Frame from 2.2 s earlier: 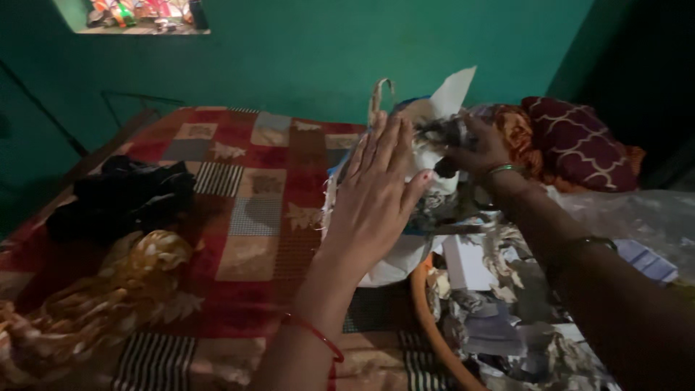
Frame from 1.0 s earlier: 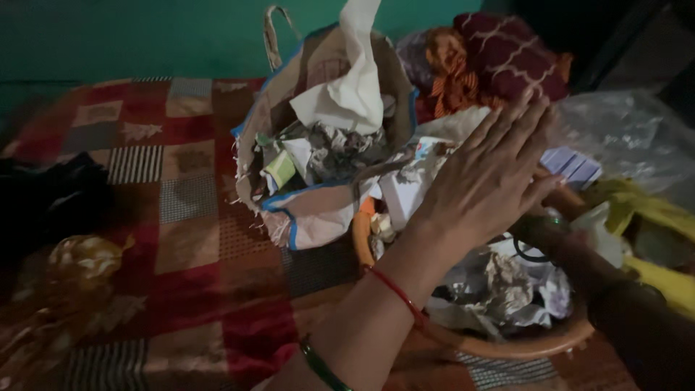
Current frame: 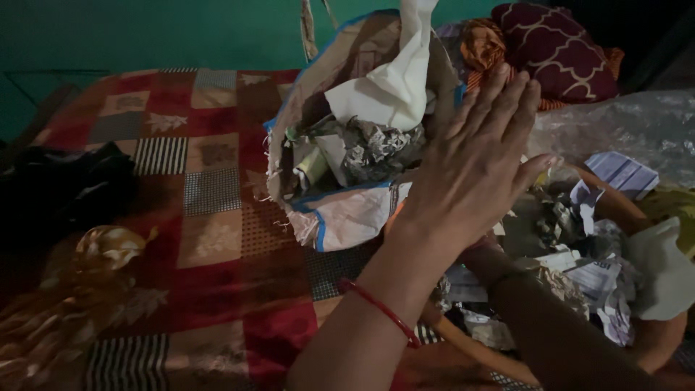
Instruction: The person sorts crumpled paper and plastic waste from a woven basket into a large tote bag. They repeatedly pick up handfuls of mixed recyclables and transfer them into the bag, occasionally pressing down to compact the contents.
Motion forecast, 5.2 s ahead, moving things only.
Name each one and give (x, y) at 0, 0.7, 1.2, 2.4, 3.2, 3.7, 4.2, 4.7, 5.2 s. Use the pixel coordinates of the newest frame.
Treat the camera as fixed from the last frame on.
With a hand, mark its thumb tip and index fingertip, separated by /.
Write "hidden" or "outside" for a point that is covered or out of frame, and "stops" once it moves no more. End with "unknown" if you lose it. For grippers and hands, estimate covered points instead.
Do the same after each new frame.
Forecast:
small white cardboard box: hidden (546, 199) (448, 42) (355, 116) stops
left hand: (550, 158)/(531, 85) (540, 122)/(518, 33) (432, 80)/outside (638, 137)/(608, 36) outside/(675, 110) (672, 185)/(650, 105) (663, 184)/(647, 101) (645, 169)/(625, 77) (528, 139)/(499, 33)
right hand: (426, 221)/(426, 190) (561, 164)/(565, 123) (476, 19)/outside (501, 132)/(499, 94) (545, 230)/(549, 208) (521, 237)/(526, 217) (502, 253)/(507, 233) (549, 223)/(560, 200) (555, 144)/(556, 131)

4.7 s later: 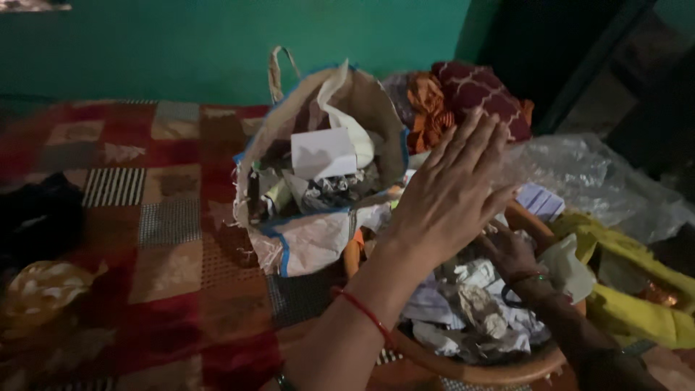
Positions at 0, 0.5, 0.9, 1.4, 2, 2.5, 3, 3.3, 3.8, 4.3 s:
crumpled dark grey paper scrap: hidden (473, 181) (377, 92) (355, 141) (331, 190) stops
folded lilac paper slip: hidden hidden hidden hidden hidden hidden hidden (482, 214) (364, 101) hidden
left hand: (516, 189)/(498, 127) (435, 168)/(412, 98) (363, 151)/(330, 84) (390, 158)/(358, 97) (537, 197)/(524, 133) (532, 198)/(520, 141) (523, 198)/(509, 135) (491, 176)/(470, 114) (343, 155)/(310, 97) (370, 166)/(340, 106)
right hand: (480, 239)/(487, 220) (473, 173)/(473, 164) (378, 106)/(380, 74) (388, 128)/(390, 96) (460, 273)/(464, 225) (465, 280)/(467, 260) (476, 276)/(478, 257) (488, 221)/(493, 203) (396, 119)/(392, 103) (390, 132)/(389, 115)

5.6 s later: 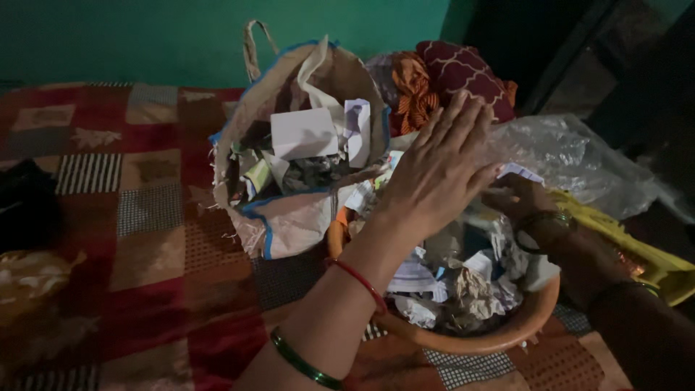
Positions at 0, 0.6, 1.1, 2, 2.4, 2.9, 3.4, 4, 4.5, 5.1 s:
white printed paper with red stripe: hidden (443, 101) (391, 114) (310, 135) stops
small multicoloured carton scrap: hidden hidden hidden hidden hidden hidden (468, 230) (447, 162) (418, 73) (364, 98)
left hand: (499, 164)/(485, 105) (409, 131)/(379, 64) (310, 141)/(275, 80) (470, 174)/(448, 107) (531, 200)/(516, 137) (500, 193)/(486, 140) (512, 195)/(497, 139) (514, 182)/(495, 124) (405, 119)/(373, 53) (325, 132)/(288, 73)
right hand: (488, 198)/(498, 184) (445, 107)/(458, 94) (325, 93)/(316, 69) (416, 158)/(421, 123) (446, 261)/(439, 232) (449, 269)/(449, 255) (466, 249)/(474, 242) (474, 215)/(484, 203) (425, 96)/(432, 91) (339, 105)/(351, 78)

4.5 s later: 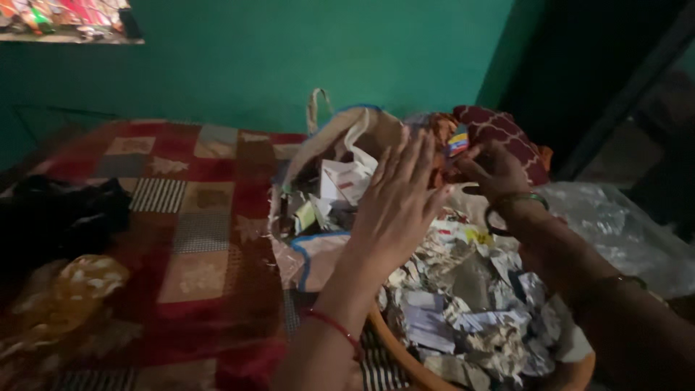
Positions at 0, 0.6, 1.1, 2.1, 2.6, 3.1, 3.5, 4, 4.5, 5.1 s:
small multicoloured carton scrap: (457, 141) (408, 157) (375, 168) stops
crumpled beige paper: hidden hidden hidden hidden (504, 251) (481, 155) (416, 170) (350, 184) stops
left hand: (449, 185)/(427, 133) (383, 189)/(357, 141) (503, 246)/(492, 190) (492, 231)/(483, 184) (504, 221)/(490, 171) (439, 195)/(417, 143) (375, 186)/(350, 137) (474, 207)/(451, 152) (539, 238)/(526, 192) (523, 227)/(513, 187)
right hand: (464, 162)/(470, 158) (386, 163)/(399, 141) (446, 221)/(450, 203) (445, 295)/(446, 282) (507, 265)/(509, 258) (497, 163)/(497, 166) (371, 162)/(377, 138) (428, 178)/(433, 154) (469, 269)/(469, 249) (450, 232)/(450, 215)

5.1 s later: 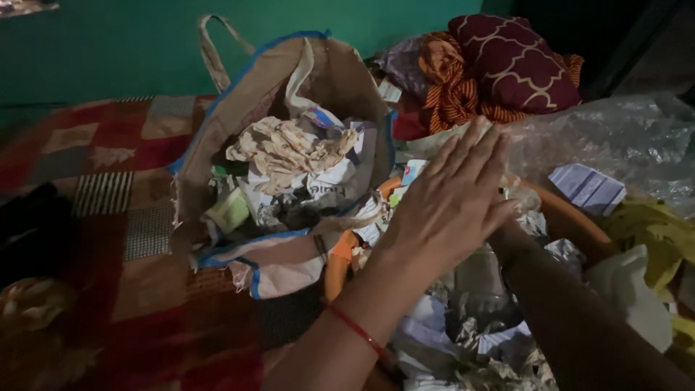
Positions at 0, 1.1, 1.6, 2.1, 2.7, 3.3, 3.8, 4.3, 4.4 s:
orange and white foil wrapper: hidden (562, 315) (562, 315) outside outside outside outside hidden hidden
yellow cloth bag: (657, 250) (657, 250) (657, 250) (657, 250) (657, 250) outside outside outside outside
left hand: (519, 201)/(502, 134) (593, 269)/(569, 166) (626, 344)/(602, 241) (635, 324)/(612, 216) (682, 315)/(664, 207) outside outside outside outside
right hand: (438, 193)/(438, 170) (461, 294)/(453, 256) (517, 377)/(500, 339) (482, 341)/(499, 306) (607, 298)/(630, 279) outside (658, 357)/(664, 292) outside (693, 324)/outside

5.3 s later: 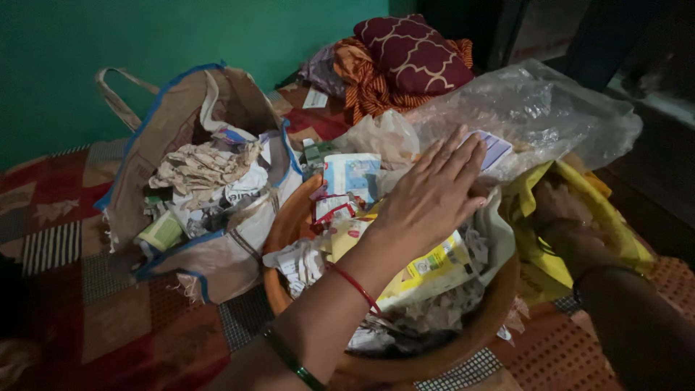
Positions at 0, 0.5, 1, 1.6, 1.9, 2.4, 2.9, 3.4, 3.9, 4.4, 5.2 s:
yellow plastic packet: (427, 266) (427, 266) (427, 266) (383, 282) (429, 212) (560, 197) (543, 220) (573, 229) (550, 233) (556, 229) (568, 224)
yellow cloth bag: (565, 228) (557, 243) (559, 245) (559, 245) (559, 245) (559, 245) (559, 245) (571, 232) (572, 230) (572, 226) (565, 227)
left hand: (486, 198)/(480, 143) (493, 226)/(486, 164) (411, 225)/(394, 165) (386, 219)/(372, 164) (401, 212)/(387, 159) (448, 214)/(438, 158) (528, 200)/(526, 151) (551, 179)/(552, 137) (534, 191)/(550, 168) (563, 209)/(548, 176) (532, 189)/(538, 187)
right hand: (519, 205)/(523, 183) (546, 200)/(546, 194) (447, 222)/(445, 203) (407, 229)/(418, 210) (474, 210)/(473, 198) (615, 217)/(617, 197) (563, 252)/(544, 237) (530, 259)/(533, 234) (523, 267)/(528, 236) (526, 264)/(532, 235) (574, 222)/(599, 216)

